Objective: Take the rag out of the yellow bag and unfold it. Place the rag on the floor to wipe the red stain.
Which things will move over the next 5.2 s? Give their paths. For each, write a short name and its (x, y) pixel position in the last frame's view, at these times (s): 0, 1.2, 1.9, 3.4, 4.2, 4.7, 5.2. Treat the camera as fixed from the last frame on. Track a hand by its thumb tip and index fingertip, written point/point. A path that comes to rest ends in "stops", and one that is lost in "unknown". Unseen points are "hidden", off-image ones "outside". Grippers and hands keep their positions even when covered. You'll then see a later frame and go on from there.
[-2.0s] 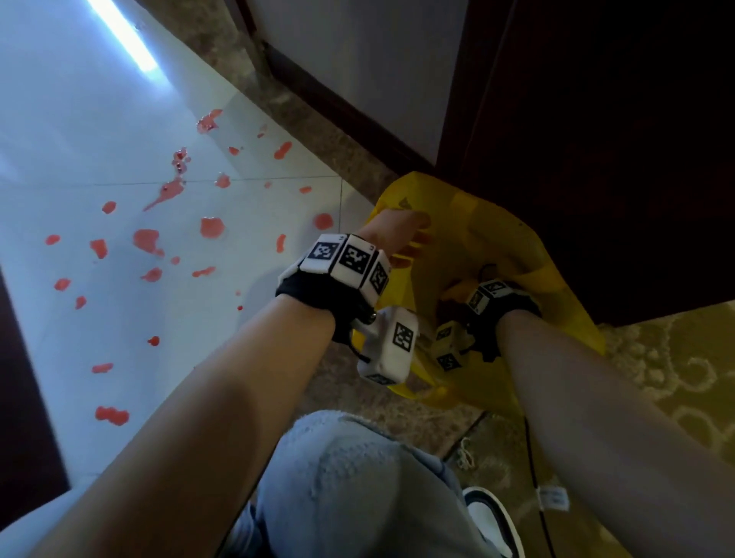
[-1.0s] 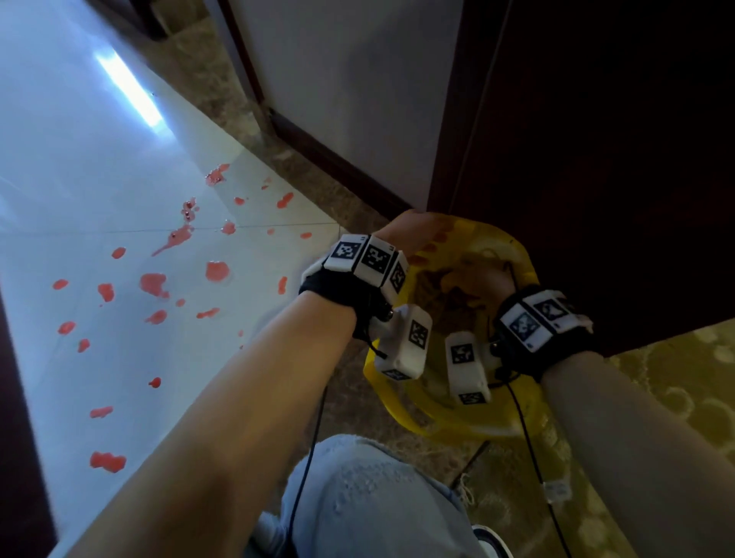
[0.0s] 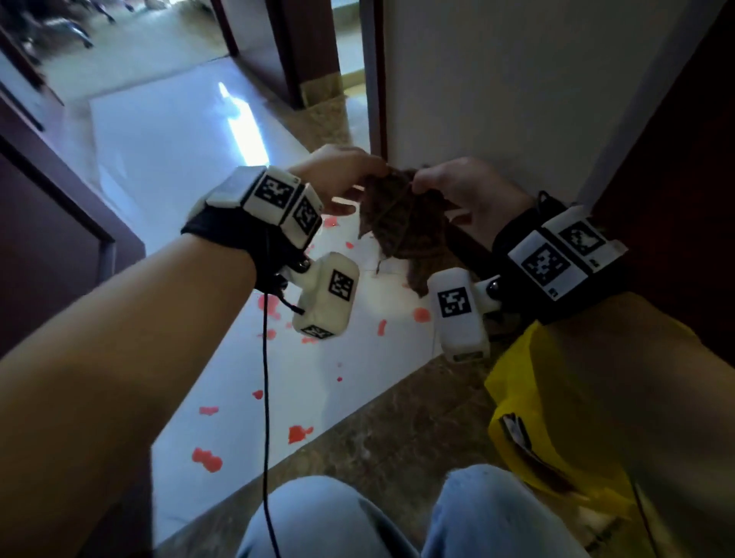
brown striped rag: (405, 224) (220, 316) (209, 329) (206, 351) (227, 369) (223, 416) (223, 469)
left hand: (389, 171)/(391, 173) (187, 309)/(192, 295) (180, 332)/(181, 333) (174, 348)/(187, 327) (200, 359)/(204, 352) (184, 417)/(190, 410) (176, 464)/(179, 457)
right hand: (410, 187)/(414, 188) (202, 297)/(187, 294) (238, 278)/(232, 280) (206, 309)/(196, 308) (212, 342)/(200, 342) (213, 400)/(205, 402) (202, 430)/(199, 432)

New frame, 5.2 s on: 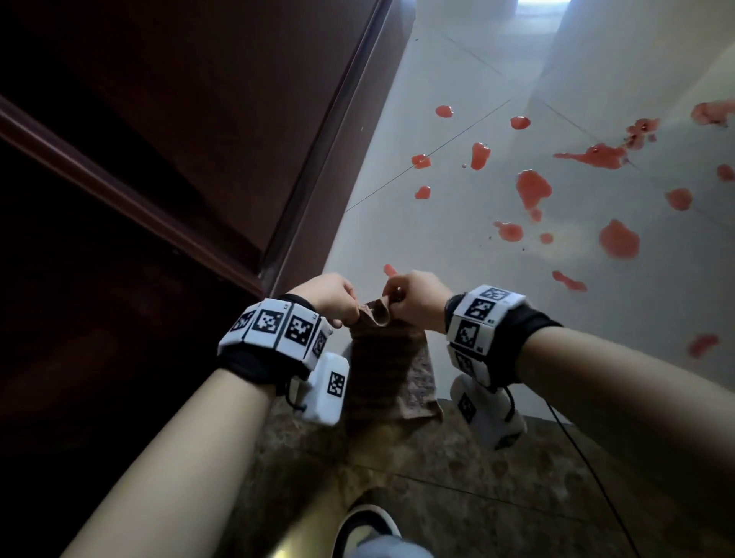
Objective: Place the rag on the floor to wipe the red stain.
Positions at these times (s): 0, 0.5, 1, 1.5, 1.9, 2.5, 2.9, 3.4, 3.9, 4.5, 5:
brown striped rag: (390, 366) (388, 370) (378, 369) (368, 340) (383, 309) (408, 313) (386, 333) (415, 321) (452, 328) (480, 367) (491, 379)
left hand: (348, 320)/(356, 317) (353, 337)/(357, 328) (363, 322)/(347, 335) (351, 291)/(345, 297) (370, 261)/(367, 258) (408, 299)/(414, 273) (382, 325)/(382, 289) (402, 321)/(410, 269) (433, 327)/(453, 280) (469, 379)/(475, 319) (495, 396)/(476, 333)
right hand: (390, 303)/(383, 300) (393, 324)/(388, 329) (395, 387)/(386, 363) (379, 333)/(375, 323) (394, 290)/(395, 303) (415, 313)/(423, 325) (395, 329)/(402, 336) (419, 301)/(415, 284) (473, 307)/(468, 300) (523, 354)/(484, 335) (528, 383)/(487, 350)

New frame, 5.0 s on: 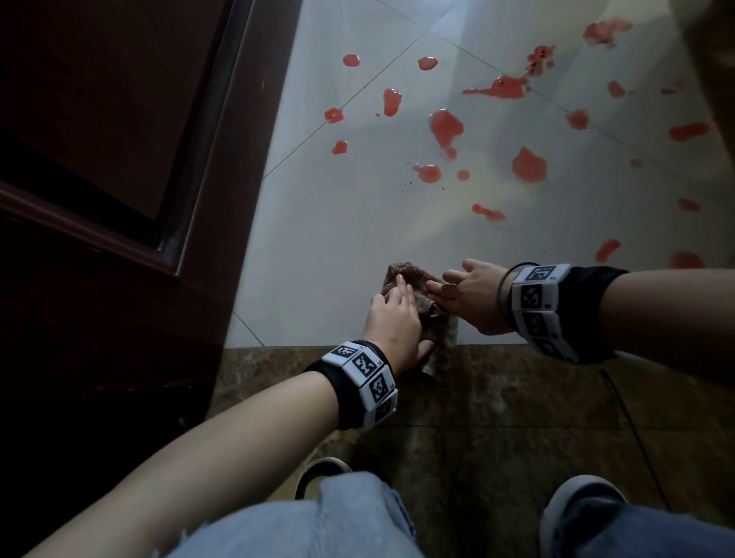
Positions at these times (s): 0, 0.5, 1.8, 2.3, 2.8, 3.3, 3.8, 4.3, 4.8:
brown striped rag: (425, 316) (439, 286) (385, 226) (409, 205) (443, 204) (474, 215) (492, 225) (505, 241) (490, 267)
left hand: (431, 333)/(407, 276) (443, 299)/(418, 241) (392, 245)/(367, 184) (418, 225)/(393, 166) (449, 224)/(432, 165) (478, 238)/(465, 177) (497, 247)/(488, 185) (504, 268)/(509, 200) (491, 300)/(505, 224)
right hand: (456, 312)/(417, 290) (456, 286)/(433, 261) (388, 233)/(388, 198) (413, 211)/(415, 170) (442, 198)/(453, 180) (477, 214)/(478, 189) (494, 226)/(498, 203) (499, 258)/(507, 227) (484, 285)/(496, 258)

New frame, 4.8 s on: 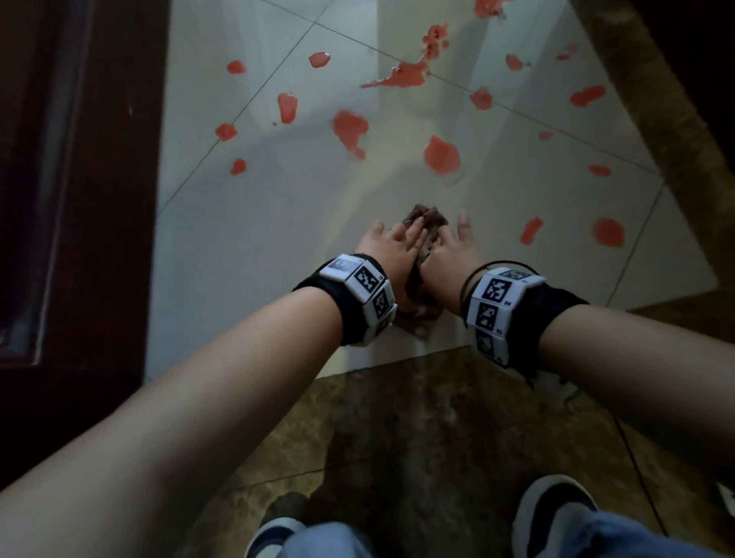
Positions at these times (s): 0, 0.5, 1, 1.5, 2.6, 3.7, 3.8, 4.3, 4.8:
brown striped rag: (418, 270) (388, 300) (413, 312) (456, 281) (468, 247) (499, 238) (506, 239) (520, 239) (549, 240)
left hand: (425, 305)/(425, 221) (394, 341)/(404, 257) (421, 351)/(422, 268) (468, 317)/(456, 236) (456, 285)/(461, 209) (499, 271)/(496, 204) (504, 268)/(502, 203) (523, 264)/(518, 200) (535, 266)/(547, 202)
right hand: (414, 291)/(424, 259) (392, 313)/(397, 299) (410, 345)/(421, 314) (458, 310)/(464, 257) (465, 267)/(470, 216) (504, 249)/(506, 213) (509, 247)/(513, 212) (531, 239)/(531, 210) (560, 242)/(564, 211)

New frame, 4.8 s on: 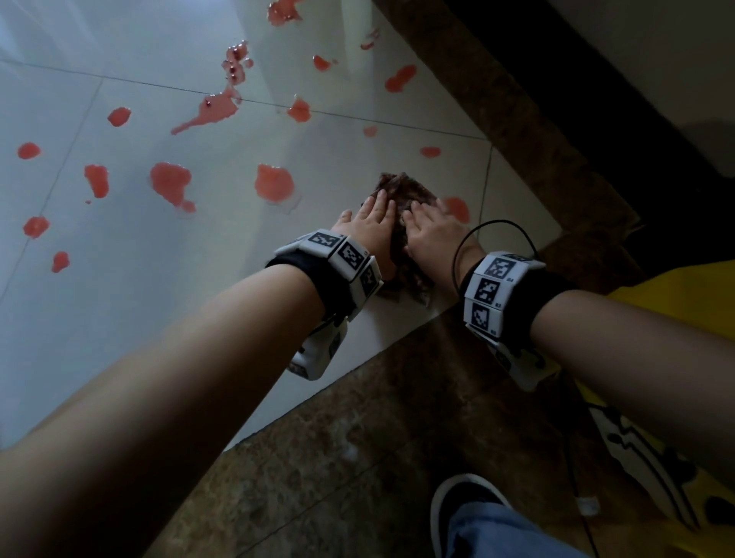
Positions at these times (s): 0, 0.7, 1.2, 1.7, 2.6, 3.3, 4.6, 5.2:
brown striped rag: (402, 236) (442, 220) (464, 217) (460, 240) (393, 231) (466, 211) (433, 144) (434, 136)
left hand: (395, 266)/(390, 198) (445, 259)/(429, 187) (467, 255)/(459, 191) (453, 283)/(449, 245) (356, 259)/(370, 211) (422, 246)/(444, 195) (374, 124)/(379, 112) (387, 163)/(398, 121)
right hand: (410, 236)/(408, 202) (451, 225)/(452, 190) (478, 235)/(479, 189) (457, 269)/(465, 248) (386, 239)/(382, 199) (441, 222)/(469, 181) (397, 174)/(407, 136) (388, 158)/(395, 123)

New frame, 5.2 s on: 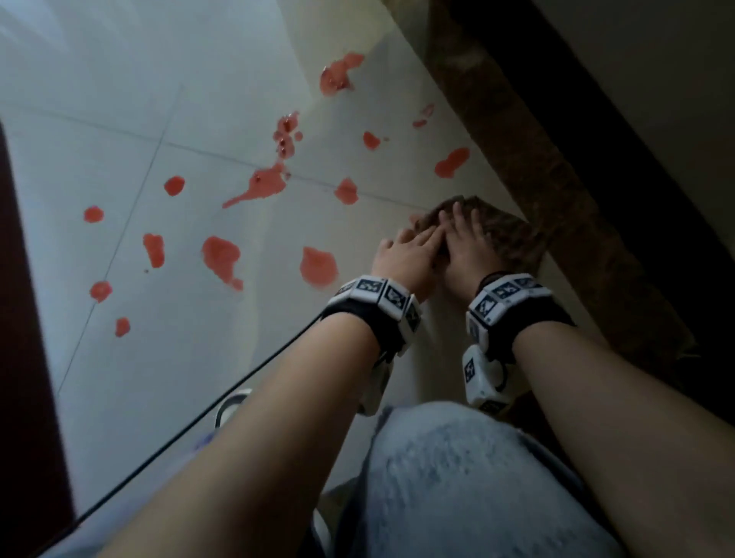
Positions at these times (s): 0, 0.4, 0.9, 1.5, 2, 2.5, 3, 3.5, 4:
brown striped rag: (482, 236) (465, 233) (469, 228) (432, 222) (427, 196) (442, 178) (452, 170) (460, 201) (444, 192)
left hand: (432, 265)/(447, 218) (390, 272)/(412, 225) (438, 247)/(426, 211) (384, 238)/(382, 232) (382, 233)/(382, 187) (403, 207)/(406, 166) (421, 193)/(427, 156) (418, 219)/(436, 195) (406, 219)/(422, 180)
right hand: (432, 250)/(442, 209) (428, 258)/(422, 210) (447, 247)/(452, 207) (415, 244)/(401, 206) (411, 215)/(402, 172) (431, 192)/(433, 151) (448, 186)/(455, 144) (448, 214)/(462, 178) (424, 200)/(449, 167)

